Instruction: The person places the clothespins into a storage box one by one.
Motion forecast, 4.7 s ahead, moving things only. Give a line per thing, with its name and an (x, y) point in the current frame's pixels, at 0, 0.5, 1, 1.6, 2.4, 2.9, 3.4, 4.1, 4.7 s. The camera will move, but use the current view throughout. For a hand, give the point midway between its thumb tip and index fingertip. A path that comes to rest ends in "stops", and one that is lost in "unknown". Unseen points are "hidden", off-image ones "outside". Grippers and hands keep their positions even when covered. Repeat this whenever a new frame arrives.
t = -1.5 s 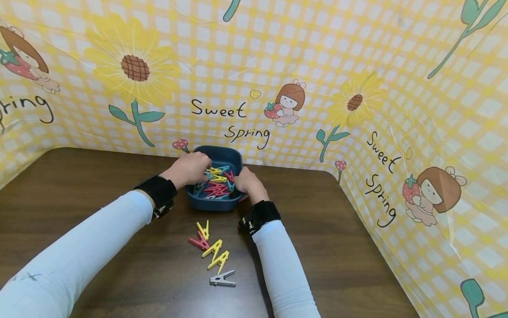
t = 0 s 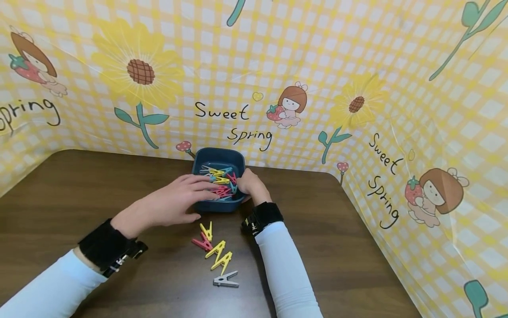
yellow clothespin: (207, 232) (207, 232) (207, 232) (205, 233) (203, 232) (202, 233) (204, 228) (212, 203) (210, 180)
left hand: (202, 207) (209, 225) (208, 232) (201, 236) (199, 238) (195, 239) (197, 232) (205, 205) (203, 182)

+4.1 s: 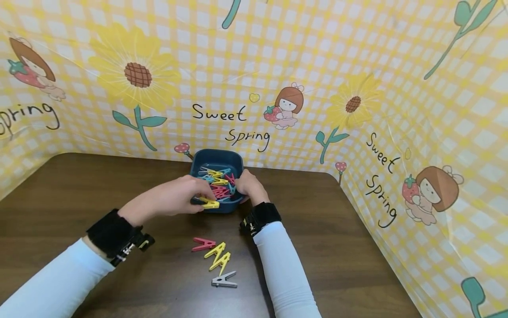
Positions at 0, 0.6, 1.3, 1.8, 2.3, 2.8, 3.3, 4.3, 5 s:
yellow clothespin: (210, 204) (208, 181) (209, 188) stops
left hand: (203, 206) (201, 183) (203, 184) (207, 180) (211, 179) (205, 201) (202, 233) (199, 250) (196, 250)

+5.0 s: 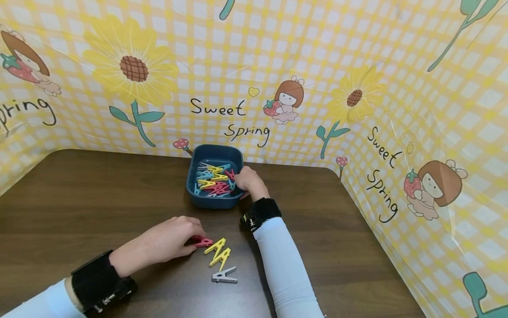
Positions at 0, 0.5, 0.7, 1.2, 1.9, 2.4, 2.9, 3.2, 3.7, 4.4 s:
red clothespin: (202, 242) (203, 235) (203, 226) (208, 171) (208, 156) (207, 166) stops
left hand: (196, 247) (195, 240) (195, 230) (200, 174) (199, 160) (201, 159) (205, 158) (200, 156) (197, 165) (210, 235)

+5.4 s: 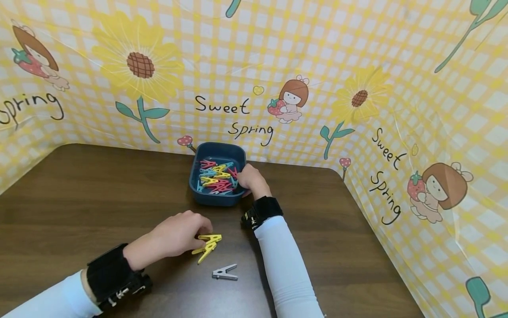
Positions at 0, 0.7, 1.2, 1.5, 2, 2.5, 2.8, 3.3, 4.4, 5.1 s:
yellow clothespin: (210, 238) (210, 237) (206, 233) (204, 238) (202, 241) (201, 243) (202, 243) (209, 205) (212, 157) (215, 160)
left hand: (203, 242) (199, 241) (197, 240) (196, 243) (198, 245) (195, 248) (196, 249) (204, 208) (207, 152) (209, 153)

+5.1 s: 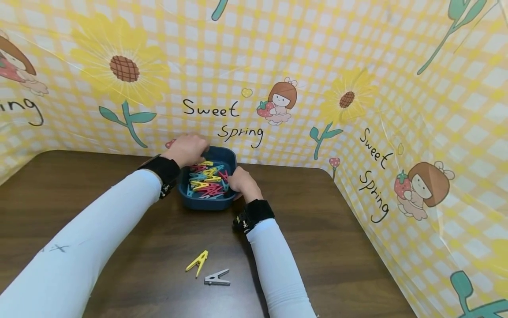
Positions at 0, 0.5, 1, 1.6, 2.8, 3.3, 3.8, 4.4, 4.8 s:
left hand: (199, 156) (195, 148) (191, 175) (198, 248) (187, 264) stops

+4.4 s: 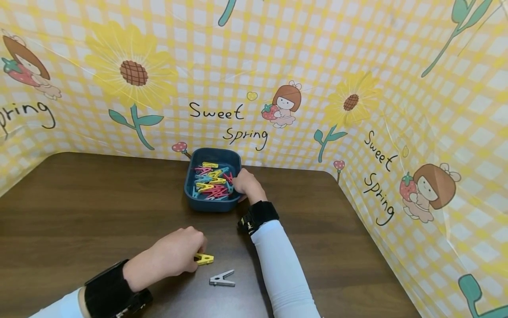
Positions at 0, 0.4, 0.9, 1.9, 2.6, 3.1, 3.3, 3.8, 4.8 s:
yellow clothespin: (204, 259) (205, 258) (209, 250) (221, 179) hidden hidden hidden hidden (218, 175)
left hand: (192, 263) (193, 264) (197, 253) (214, 176) (216, 175) (221, 166) (220, 166) (227, 187) (218, 288)

